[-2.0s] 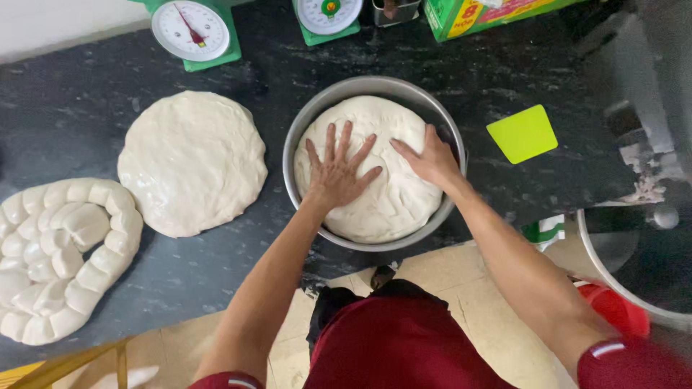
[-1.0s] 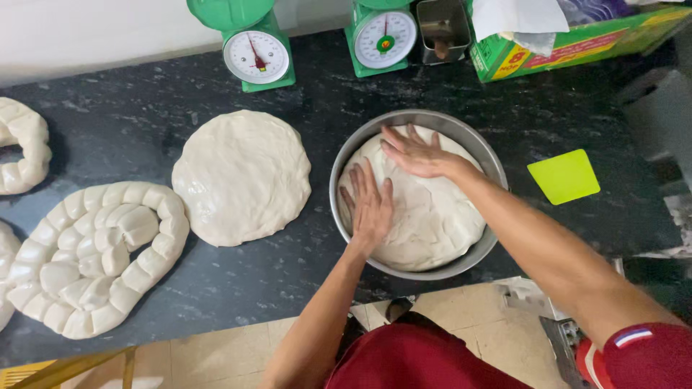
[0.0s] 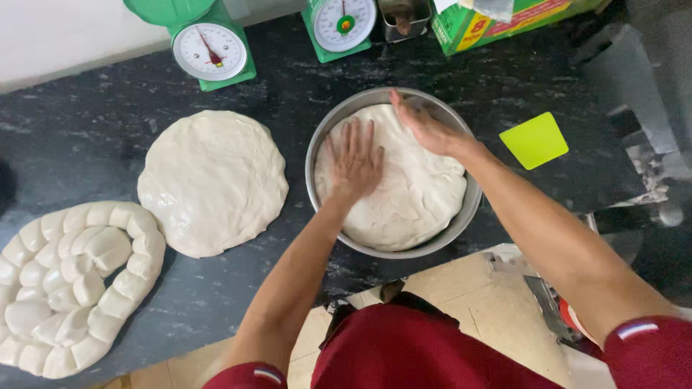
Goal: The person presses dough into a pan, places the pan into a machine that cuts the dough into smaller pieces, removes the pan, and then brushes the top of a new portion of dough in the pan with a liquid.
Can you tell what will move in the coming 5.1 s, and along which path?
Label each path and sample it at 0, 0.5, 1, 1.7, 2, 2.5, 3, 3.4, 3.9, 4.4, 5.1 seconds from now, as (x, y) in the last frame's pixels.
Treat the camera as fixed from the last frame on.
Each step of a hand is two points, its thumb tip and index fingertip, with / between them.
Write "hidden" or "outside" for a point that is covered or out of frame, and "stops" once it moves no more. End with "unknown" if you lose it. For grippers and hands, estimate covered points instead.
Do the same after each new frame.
round metal pan: (394, 173) (394, 173) (408, 187) (410, 217) (410, 217) (410, 217) (411, 204) stops
round of white dough: (390, 177) (400, 189) (400, 191) (405, 223) (399, 221) (398, 214) (402, 206) (405, 205) (407, 197) (409, 201) (409, 205)
left hand: (384, 153)/(375, 125) (418, 182)/(413, 150) (459, 197)/(458, 165) (400, 185)/(403, 153) (403, 178)/(408, 145) (420, 187)/(421, 153) (419, 196)/(405, 160) (402, 180)/(397, 147) (434, 187)/(441, 155) (418, 188)/(417, 155) (374, 155)/(373, 134)
right hand: (393, 122)/(390, 103) (431, 141)/(433, 117) (480, 163)/(485, 144) (404, 190)/(413, 152) (409, 181)/(417, 150) (463, 153)/(461, 133) (469, 154)/(470, 136) (415, 174)/(427, 137) (435, 165)/(448, 138) (417, 169)/(427, 140) (382, 177)/(384, 143)

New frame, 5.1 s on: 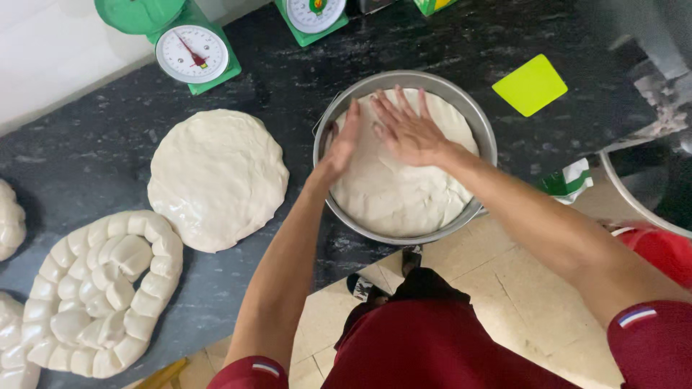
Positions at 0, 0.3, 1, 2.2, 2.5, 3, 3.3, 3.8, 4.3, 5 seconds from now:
round metal pan: (405, 157) (405, 157) (405, 157) (382, 154) (381, 151) (382, 149) (379, 149) (386, 152) (392, 151) (420, 159)
round of white dough: (402, 162) (401, 157) (388, 158) (388, 158) (388, 158) (388, 158) (388, 158) (388, 158) (388, 158) (414, 163)
wooden-handled pastry brush: hidden hidden outside outside outside (385, 87) (420, 177) (346, 148) (430, 28) outside
left hand: (360, 118)/(357, 98) (297, 100)/(307, 84) (339, 100)/(314, 85) (332, 93)/(313, 86) (314, 87)/(315, 91) (306, 84)/(319, 93) (310, 83)/(322, 93) (301, 85)/(315, 87) (326, 93)/(322, 97) (337, 127)/(327, 140)
right hand: (371, 137)/(369, 105) (346, 178)/(341, 143) outside outside outside (391, 99)/(386, 92) (434, 171)/(429, 165) (366, 163)/(365, 159) (437, 16)/(436, 10) (459, 55)/(473, 22)

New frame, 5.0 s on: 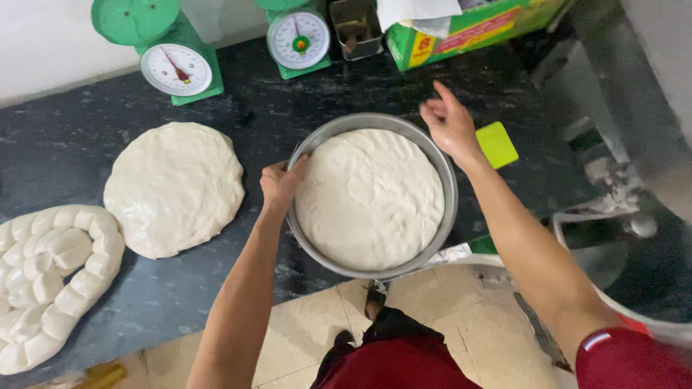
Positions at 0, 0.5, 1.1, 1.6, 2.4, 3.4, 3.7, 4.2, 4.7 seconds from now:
round metal pan: (372, 196) (414, 237) outside outside outside outside stops
round of white dough: (370, 200) (411, 227) (602, 370) outside hidden hidden hidden hidden hidden
left hand: (306, 158)/(297, 168) (390, 287)/(376, 284) (521, 349)/(516, 340) outside outside outside outside outside outside
right hand: (421, 111)/(436, 85) (433, 287)/(423, 278) outside outside outside outside outside outside outside

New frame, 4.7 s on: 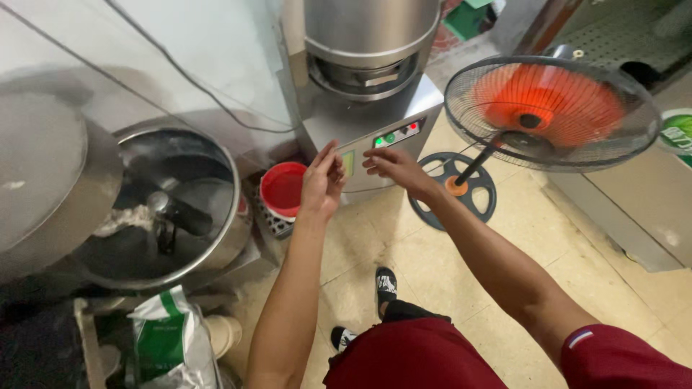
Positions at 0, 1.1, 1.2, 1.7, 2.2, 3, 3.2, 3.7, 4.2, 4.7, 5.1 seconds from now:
round metal pan: (364, 82) (364, 82) (364, 82) (364, 82) (363, 104) (356, 103) (361, 104) (366, 203) outside hidden hidden
round of white dough: hidden hidden hidden hidden hidden hidden (364, 119) (369, 211) (216, 364) outside hidden
left hand: (331, 153)/(335, 143) (326, 157)/(324, 152) (319, 157)/(321, 152) (318, 154)/(321, 153) (326, 146)/(332, 145) (331, 148)/(339, 149) (330, 147)/(336, 155) (293, 198)/(315, 195) outside outside unknown
right hand: (374, 161)/(365, 156) (376, 145)/(367, 142) (377, 141)/(368, 140) (386, 129)/(380, 127) (397, 111)/(391, 111) (390, 108)/(374, 114) (392, 133)/(384, 142) (426, 242)/(428, 244) (289, 316)/(276, 314) unknown

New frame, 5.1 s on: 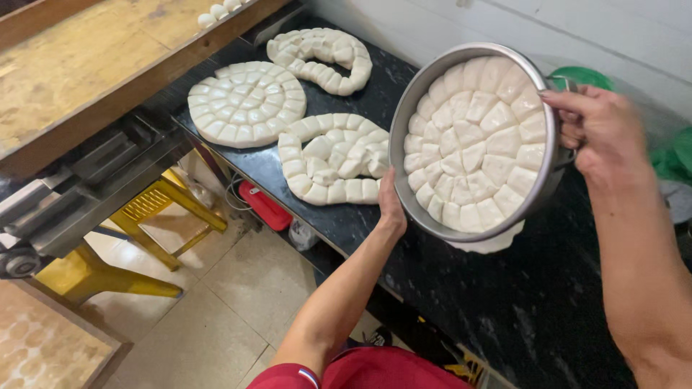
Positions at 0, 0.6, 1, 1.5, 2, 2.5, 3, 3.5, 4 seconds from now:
round metal pan: (478, 143) (398, 30) (404, 34) (423, 9) (506, 41) (582, 213) (598, 280) (612, 283) (612, 283)
round of white dough: (474, 145) (442, 115) (426, 100) (410, 84) stops
round of white dough: (487, 240) (487, 240) (487, 240) (487, 240) (487, 240) (487, 240) (487, 240) (440, 189) (437, 212)
left hand: (394, 166)/(402, 160) (398, 76)/(407, 76) (391, 103)/(405, 103) (383, 95)/(395, 98) (428, 101)/(426, 104) (506, 180)/(518, 165) (540, 230)/(540, 218) (472, 117)/(469, 108) (489, 126)/(483, 125)
right hand: (550, 95)/(565, 102) (405, 58)/(415, 50) (387, 88)/(392, 85) (423, 54)/(433, 51) (540, 75)/(552, 79) (679, 276)/(671, 279) (674, 327)/(666, 328) (545, 175)/(554, 171) (502, 137)/(500, 144)

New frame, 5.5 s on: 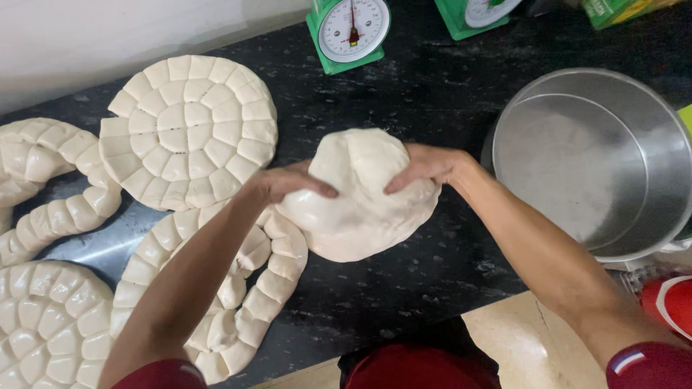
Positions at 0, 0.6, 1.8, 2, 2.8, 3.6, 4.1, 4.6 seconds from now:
round metal pan: (592, 165) (592, 165) (592, 165) (576, 172) (610, 167) (626, 168) stops
round of white dough: (360, 194) (517, 301) (600, 183) (591, 182) (596, 173) (591, 166) (601, 174) (597, 175)
left hand: (337, 203)/(337, 166) (525, 388)/(509, 306) (548, 167)/(545, 153) (586, 152)/(574, 120) (586, 152)/(567, 119) (539, 147)/(510, 125) (562, 157)/(528, 127) (586, 154)/(587, 115)
right hand: (389, 194)/(367, 156) (566, 319)/(533, 221) (636, 200)/(619, 184) (628, 126)/(623, 114) (632, 117)/(637, 90) (560, 112)/(543, 88) (560, 124)/(550, 97) (585, 135)/(606, 98)

